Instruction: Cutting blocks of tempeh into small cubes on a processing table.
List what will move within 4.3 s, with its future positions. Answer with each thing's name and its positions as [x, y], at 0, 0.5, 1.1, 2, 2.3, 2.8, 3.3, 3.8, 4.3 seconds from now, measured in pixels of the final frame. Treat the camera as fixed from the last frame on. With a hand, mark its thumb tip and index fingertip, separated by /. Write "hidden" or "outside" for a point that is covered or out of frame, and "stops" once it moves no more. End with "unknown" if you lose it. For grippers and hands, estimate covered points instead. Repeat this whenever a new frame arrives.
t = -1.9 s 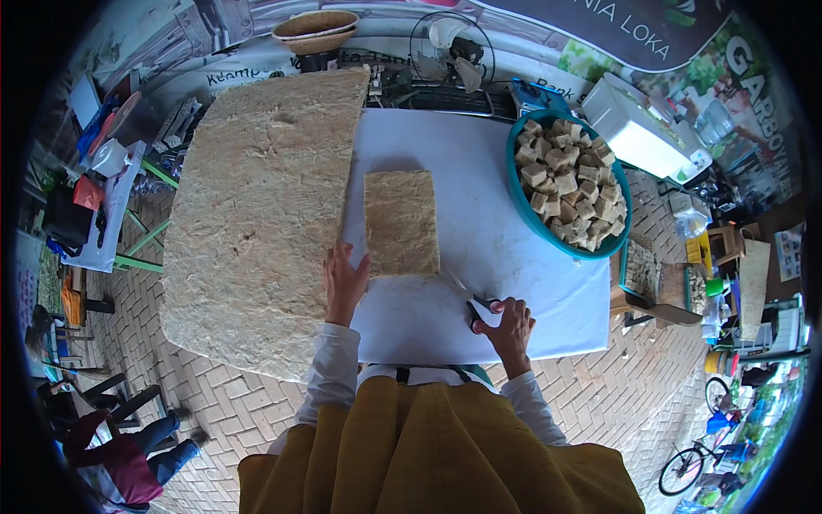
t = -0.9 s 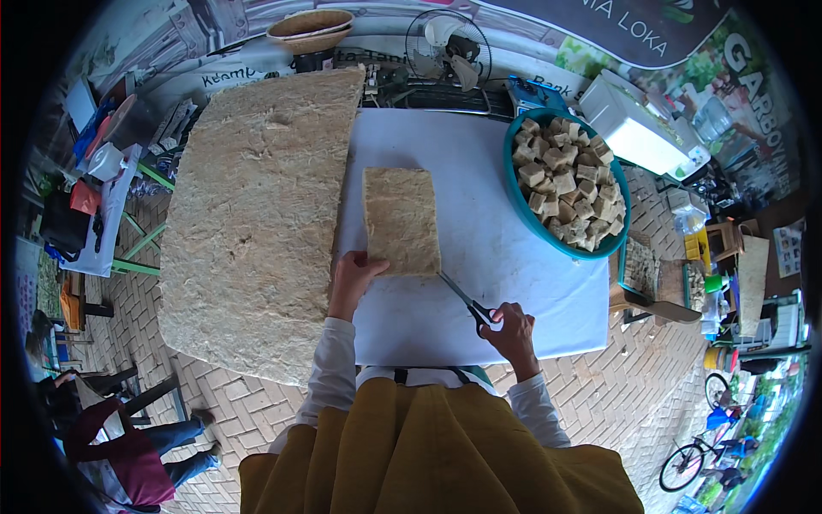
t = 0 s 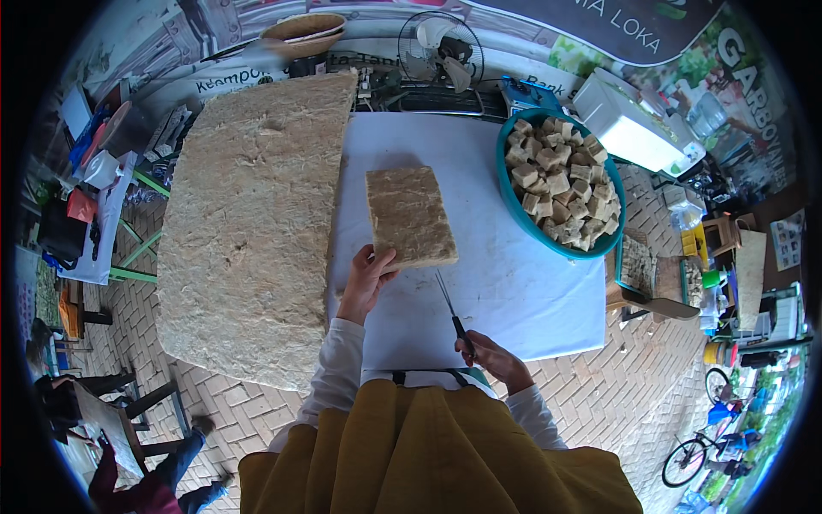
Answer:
black-handled scissors: [456, 320] [455, 304] [449, 304] [443, 304] [446, 303] [442, 300] [446, 306] stops
small rectangular tan tempeh slab: [410, 218] [428, 229] [427, 229] [426, 230] [428, 237] [426, 233] [432, 239] stops
left hand: [389, 249]/[387, 247] [407, 263]/[406, 259] [423, 269]/[423, 272] [434, 277]/[432, 272] [435, 280]/[435, 277] [435, 282]/[433, 281] [437, 289]/[435, 284] stops
right hand: [463, 343]/[457, 349] [456, 317]/[448, 333] [450, 321]/[444, 337] [434, 325]/[440, 341] [441, 316]/[444, 333] [432, 317]/[440, 336] [442, 323]/[440, 325] [433, 322]/[440, 331] [442, 314]/[438, 320]

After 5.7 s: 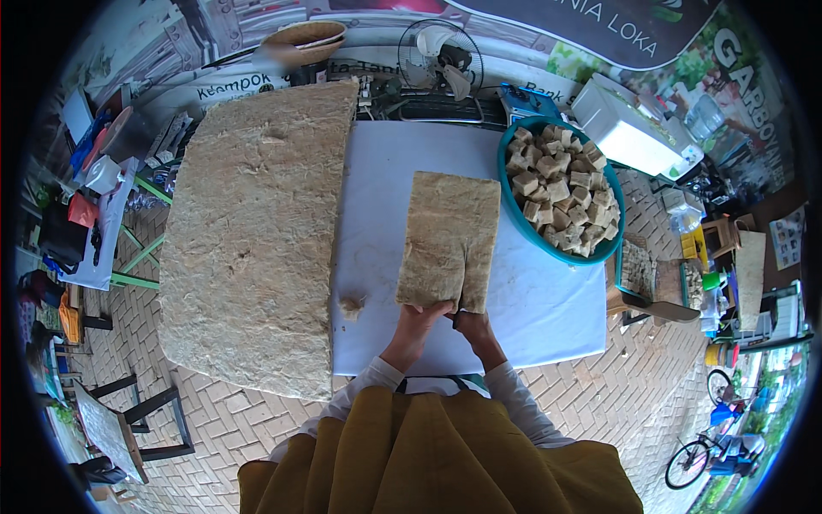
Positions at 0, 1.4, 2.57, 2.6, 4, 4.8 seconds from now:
black-handled scissors: [457, 312] [447, 319] [456, 311] [458, 311] [453, 287] [452, 280]
small rectangular tan tempeh slab: [448, 242] [422, 250] [412, 248] [413, 249] [428, 253] [432, 251]
left hand: [448, 304]/[447, 291] [401, 263]/[407, 268] [396, 258]/[393, 257] [396, 258]/[396, 258] [416, 271]/[411, 268] [417, 267]/[413, 261]
right hand: [441, 306]/[450, 292] [433, 309]/[442, 309] [450, 324]/[454, 336] [449, 323]/[455, 335] [440, 297]/[448, 313] [437, 292]/[451, 313]

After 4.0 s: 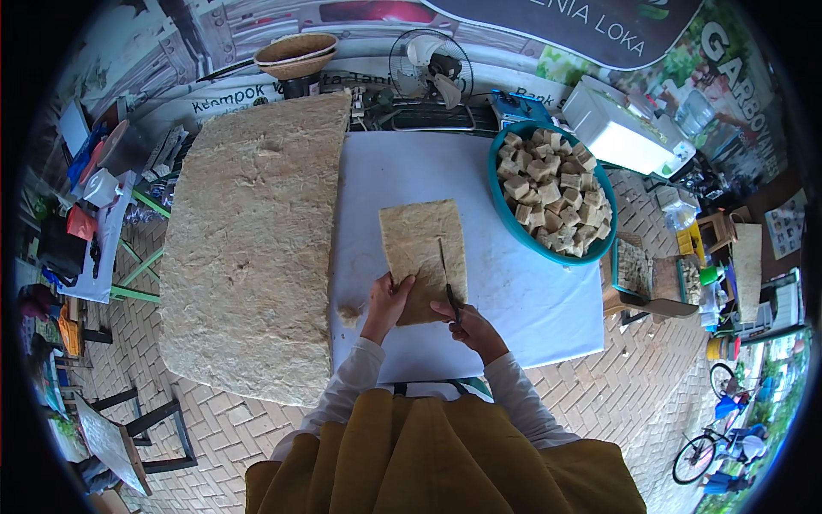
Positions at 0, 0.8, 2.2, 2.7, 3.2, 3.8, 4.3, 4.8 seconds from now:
black-handled scissors: [450, 292] [448, 285] [451, 275] [450, 265] [452, 256] [445, 246] [435, 241] [428, 240]
left hand: [412, 277]/[408, 275] [413, 273]/[409, 268] [415, 280]/[411, 277] [414, 280]/[410, 276] [412, 276]/[408, 272] [410, 280]/[406, 274] [404, 268]/[399, 266] [398, 264]/[394, 268]
right hand: [437, 302]/[446, 318] [433, 297]/[448, 318] [435, 281]/[454, 305] [436, 272]/[455, 296] [435, 265]/[452, 289] [430, 254]/[446, 276] [420, 249]/[447, 271] [413, 247]/[443, 264]

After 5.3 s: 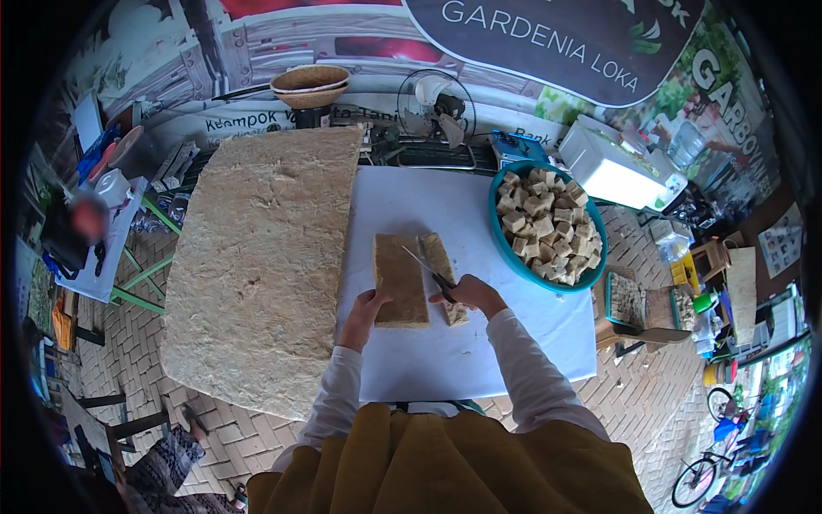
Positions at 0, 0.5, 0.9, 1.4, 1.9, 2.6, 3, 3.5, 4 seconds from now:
black-handled scissors: [435, 276] [465, 316] [438, 350] [438, 341] [444, 336] [439, 334] [440, 332] [441, 331] [437, 325]
small rectangular tan tempeh slab: [399, 280] [396, 277] [408, 260] [417, 258] [422, 257] [417, 256] [421, 262] stops
left hand: [387, 294]/[391, 295] [385, 302]/[381, 289] [400, 293]/[392, 277] [409, 299]/[400, 277] [412, 299]/[404, 277] [421, 299]/[402, 276] [426, 305]/[406, 281] stops
right hand: [430, 300]/[459, 301] [455, 335]/[463, 349] [429, 367]/[436, 381] [425, 354]/[438, 370] [433, 348]/[443, 365] [425, 353]/[443, 366] [426, 343]/[439, 358] stops

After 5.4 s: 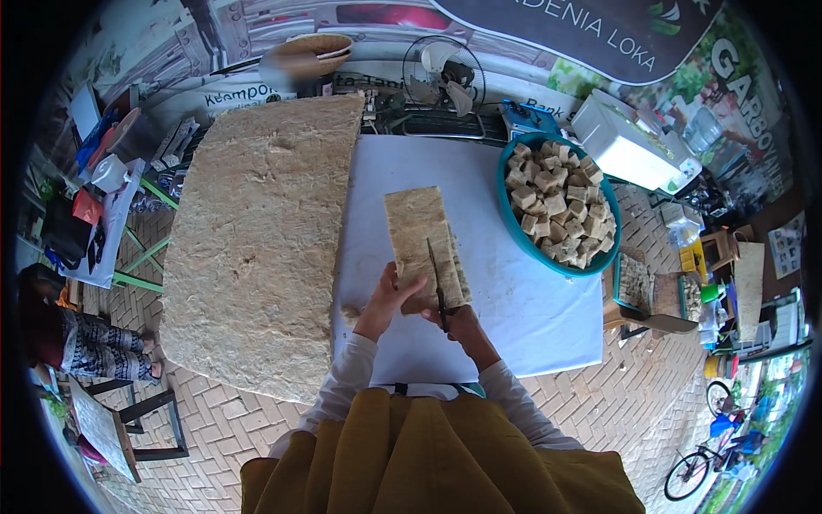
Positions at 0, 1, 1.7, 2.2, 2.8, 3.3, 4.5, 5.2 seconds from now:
black-handled scissors: [439, 294] [438, 308] [437, 316] [471, 327] [437, 307] [439, 307] [439, 288] [438, 300]
small rectangular tan tempeh slab: [423, 249] [424, 259] [416, 254] [404, 247] [406, 258] [417, 262] [427, 263] [425, 266]
left hand: [425, 283]/[413, 263] [417, 268]/[416, 264] [412, 262]/[410, 256] [399, 254]/[395, 249] [398, 264]/[405, 271] [411, 268]/[414, 269] [423, 273]/[422, 268] [416, 240]/[414, 247]
right hand: [422, 311]/[432, 312] [428, 320]/[431, 316] [426, 325]/[433, 330] [461, 349]/[474, 356] [432, 315]/[444, 338] [432, 315]/[446, 339] [428, 296]/[443, 323] [426, 307]/[441, 331]

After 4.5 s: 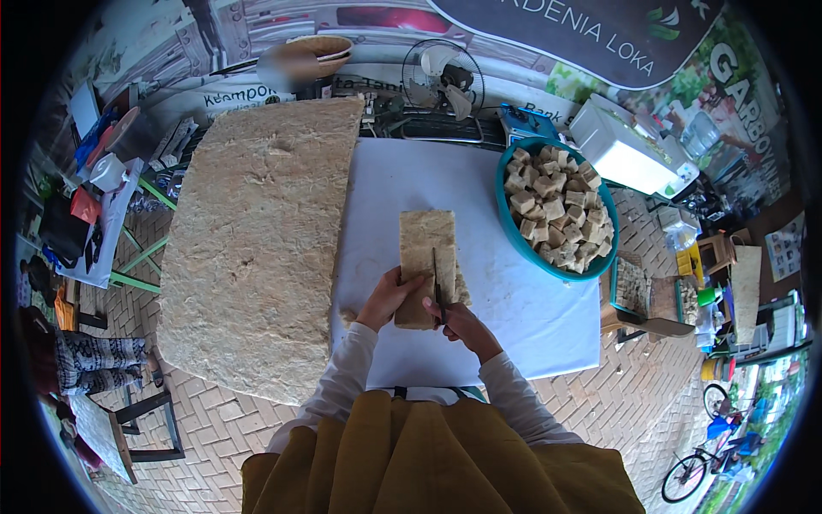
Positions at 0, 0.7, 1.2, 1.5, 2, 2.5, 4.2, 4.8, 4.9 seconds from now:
black-handled scissors: [438, 292] [437, 303] [438, 296] [438, 296] [441, 286] [446, 283] [443, 273] stops
left hand: [421, 277]/[420, 271] [415, 244]/[412, 250] [423, 245]/[421, 250] [424, 249]/[420, 250] [429, 250]/[424, 249] [433, 253]/[430, 251] [427, 230]/[424, 227] stops
right hand: [427, 299]/[441, 327] [425, 310]/[439, 334] [424, 305]/[439, 324] [423, 300]/[442, 323] [423, 296]/[438, 316] [426, 290]/[433, 306] [421, 284]/[433, 298] stops

